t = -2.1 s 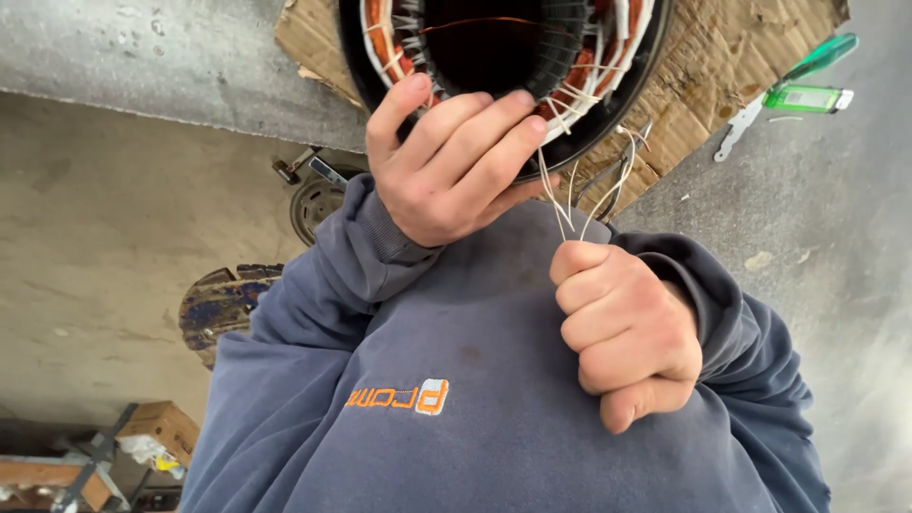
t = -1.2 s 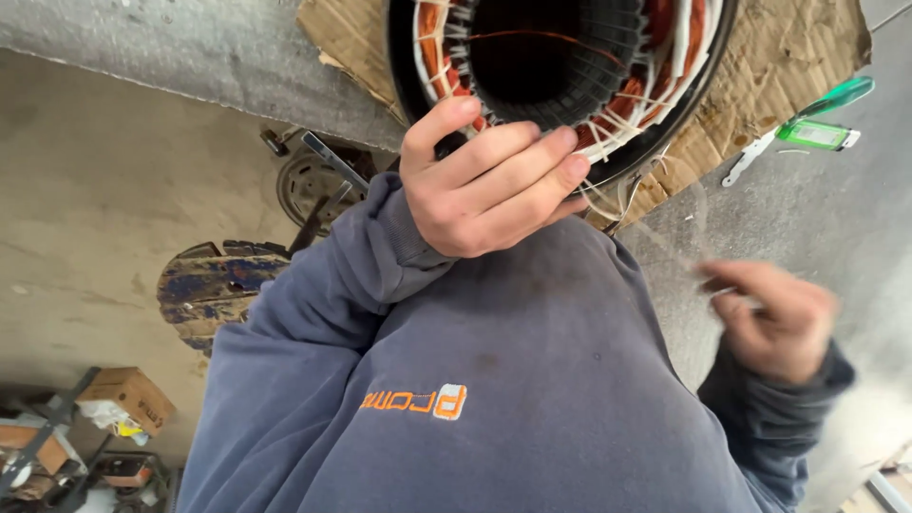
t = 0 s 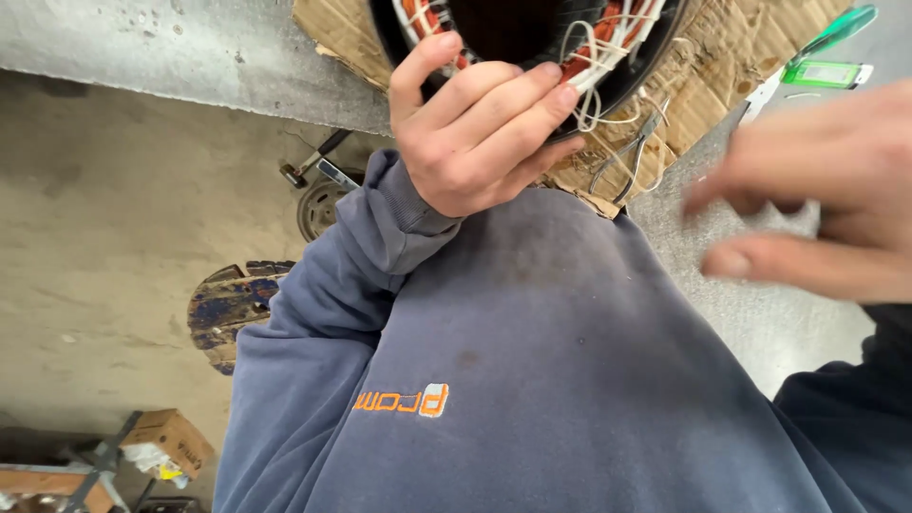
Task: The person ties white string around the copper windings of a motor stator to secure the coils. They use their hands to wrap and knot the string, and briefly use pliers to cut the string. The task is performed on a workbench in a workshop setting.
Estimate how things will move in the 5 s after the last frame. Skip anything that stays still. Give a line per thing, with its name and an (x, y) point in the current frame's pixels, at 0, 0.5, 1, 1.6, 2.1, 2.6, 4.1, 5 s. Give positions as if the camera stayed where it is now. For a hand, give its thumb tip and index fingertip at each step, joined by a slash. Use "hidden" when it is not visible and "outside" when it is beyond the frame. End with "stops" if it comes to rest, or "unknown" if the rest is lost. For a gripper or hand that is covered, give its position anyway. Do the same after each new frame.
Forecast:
motor stator with copper windings: (520, 29) (507, 34) (510, 34) outside outside outside outside (558, 28)
white string: (613, 125) (634, 178) (659, 247) (668, 71) (653, 93) (585, 196) (583, 181) (601, 212)
left hand: (556, 130)/(564, 83) (558, 134)/(551, 89) (553, 140)/(546, 95) (555, 129)/(540, 82) (555, 119)/(545, 86) (549, 117)/(530, 80) (566, 63)/outside (572, 136)/(608, 76)
right hand: (687, 223)/(679, 181) (672, 209)/(661, 184) (833, 403)/(827, 408) (673, 119)/outside (722, 126)/(641, 126) (599, 147)/(593, 162) (570, 132)/(561, 159) (666, 118)/(624, 144)

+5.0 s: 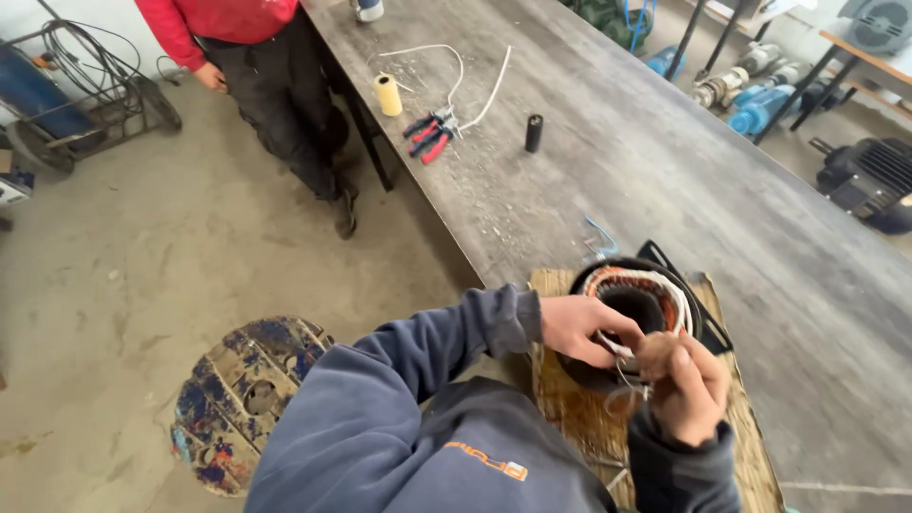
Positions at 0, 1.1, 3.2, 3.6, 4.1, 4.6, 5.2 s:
motor stator with copper windings: (631, 316) (634, 313) (637, 341) (639, 332) (638, 325) (630, 320) (624, 300)
white string: (623, 392) (649, 394) (679, 421) (646, 399) (644, 408) (635, 402) (634, 383)
left hand: (611, 364)/(638, 351) (680, 349)/(684, 365) (645, 407)/(654, 411) (630, 385)/(624, 377) (631, 373)/(620, 365) (621, 364)/(614, 355) (609, 348)/(619, 335)
right hand: (677, 352)/(649, 364) (641, 374)/(644, 362) (683, 429)/(674, 423) (677, 415)/(655, 415) (673, 390)/(652, 399) (678, 397)/(651, 404) (696, 393)/(659, 406)

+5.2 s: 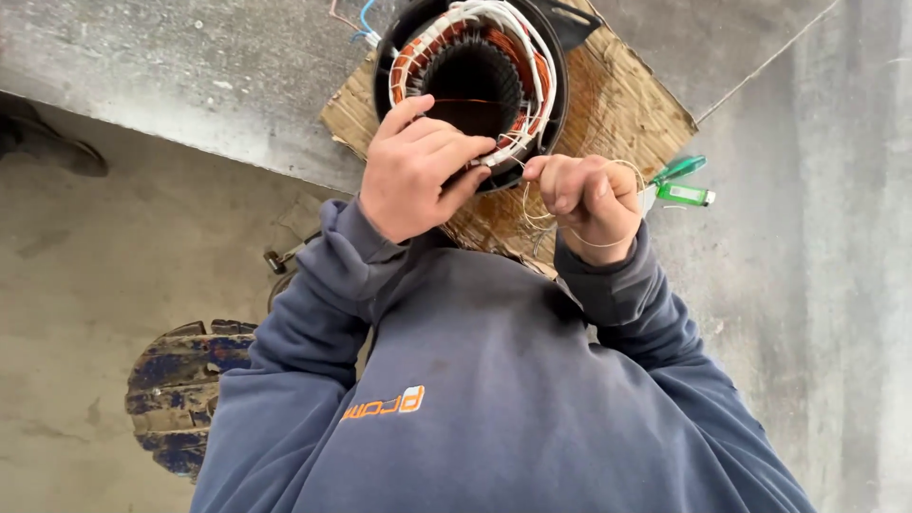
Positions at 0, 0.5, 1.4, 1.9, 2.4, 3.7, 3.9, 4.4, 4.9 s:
white string: (533, 192) (520, 183) (534, 181) (524, 194) (515, 188) (515, 188) (519, 178) (507, 187) (507, 187)
left hand: (484, 168)/(488, 143) (483, 168)/(496, 139) (487, 177)/(494, 144) (490, 186)/(489, 150) (490, 180)/(491, 141) (482, 174)/(480, 145) stops
right hand: (605, 178)/(569, 208) (560, 207)/(540, 230) (716, 209)/(706, 191) (512, 153)/(508, 136) (626, 221)/(630, 221) (594, 205)/(591, 190) (539, 198)/(541, 173) (541, 202)/(524, 223) (533, 196)/(523, 185)

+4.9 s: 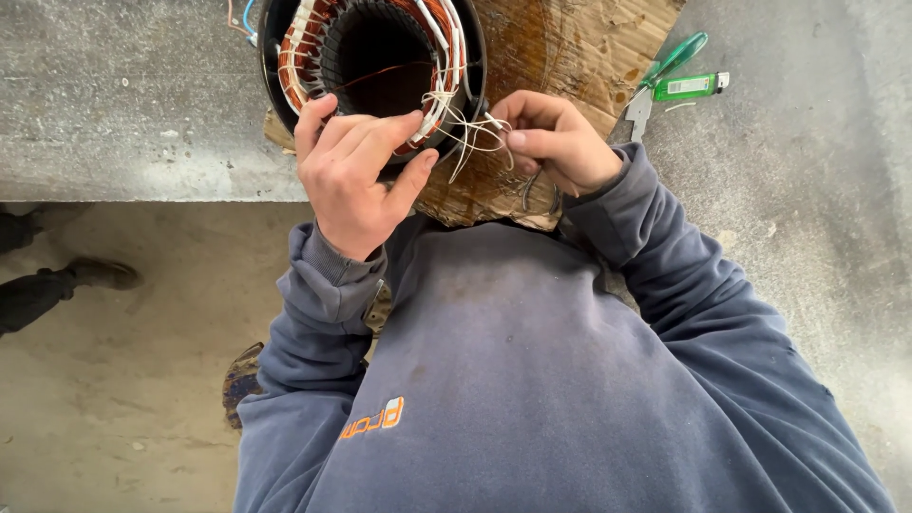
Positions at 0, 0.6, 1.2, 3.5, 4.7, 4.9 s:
motor stator with copper windings: (372, 61) (373, 61) (365, 64) (359, 66) (343, 54) (340, 51)
white string: (477, 137) (486, 146) (483, 128) (634, 176) (472, 61) (432, 33)
left hand: (433, 146)/(416, 116) (433, 147)/(416, 114) (428, 143)/(412, 113) (419, 141)/(406, 104) (419, 112)/(398, 111) (415, 107)/(397, 115)
right hand: (514, 132)/(500, 122) (539, 181)/(559, 204) (540, 135)/(525, 82) (864, 316)/(877, 291) unknown

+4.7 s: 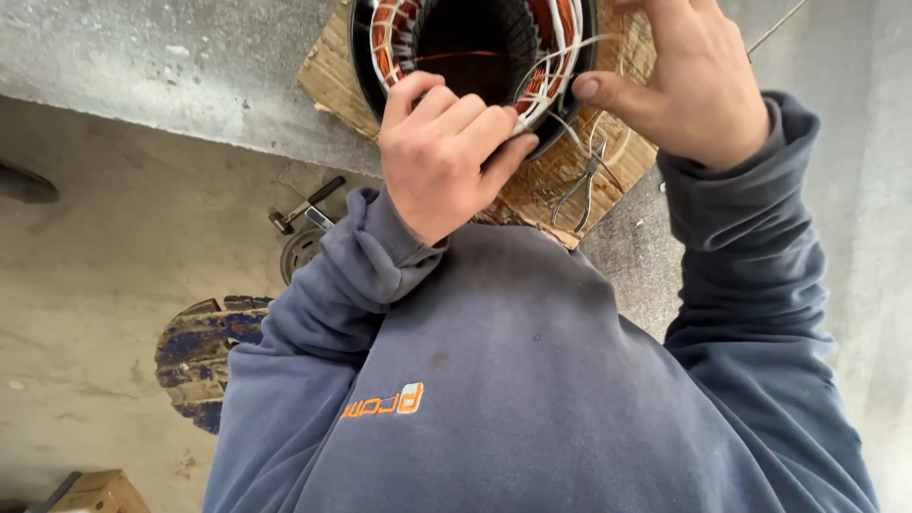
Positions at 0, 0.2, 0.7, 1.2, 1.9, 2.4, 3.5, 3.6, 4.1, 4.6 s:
motor stator with copper windings: (473, 50) (473, 46) (473, 41) (458, 48) (448, 64) (443, 57) (478, 70) (489, 74) (515, 83) (508, 68)
white string: (592, 95) (571, 60) (591, 120) (535, 131) (512, 172) (519, 170) (529, 150) (539, 151) (547, 166) (549, 167)
left hand: (529, 129)/(509, 122) (529, 123)/(507, 126) (529, 116)/(505, 125) (516, 105)/(484, 124) (484, 122)/(462, 118) (504, 149)/(461, 93) (502, 135)/(472, 78) (497, 136)/(474, 80) (484, 147)/(476, 88) (492, 154)/(474, 98)

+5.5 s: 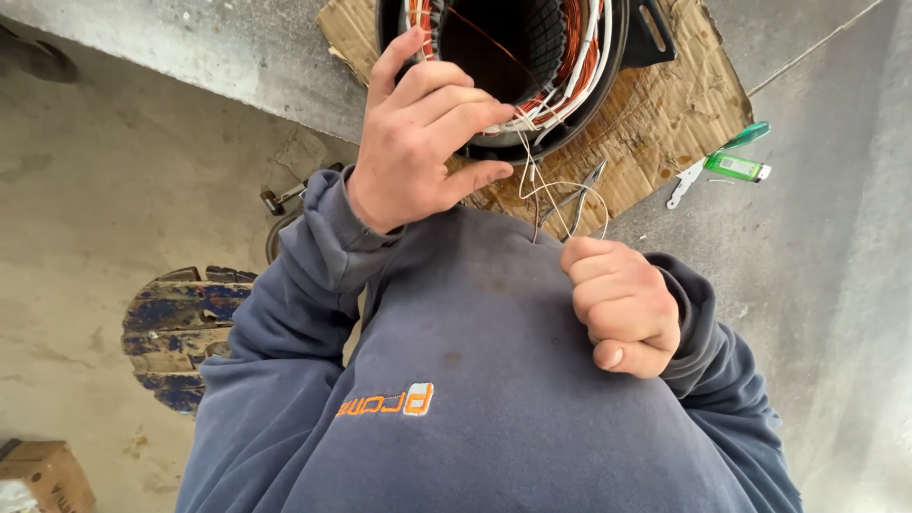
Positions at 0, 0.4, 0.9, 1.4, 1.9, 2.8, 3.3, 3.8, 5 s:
motor stator with copper windings: (502, 50) (495, 39) (492, 50) (494, 47) (501, 65) (500, 54) (500, 78) (515, 94) (482, 46)
white string: (549, 192) (571, 209) (556, 219) (519, 197) (529, 209) (523, 218) (564, 185) (552, 212) (503, 198)
left hand: (505, 168)/(502, 111) (502, 166)/(501, 109) (500, 177)/(504, 123) (508, 184)/(507, 130) (507, 195)/(500, 144) (507, 200)/(491, 152) (512, 208)/(502, 161) (514, 218)/(511, 172) (483, 185)/(474, 139)
right hand: (606, 354)/(613, 338) (677, 353)/(630, 329) (652, 235)/(657, 219) (526, 162)/(529, 137) (568, 167)/(516, 140) (518, 169)/(533, 148) (584, 141)/(546, 106) (559, 172)/(556, 140) (496, 157)/(518, 126)

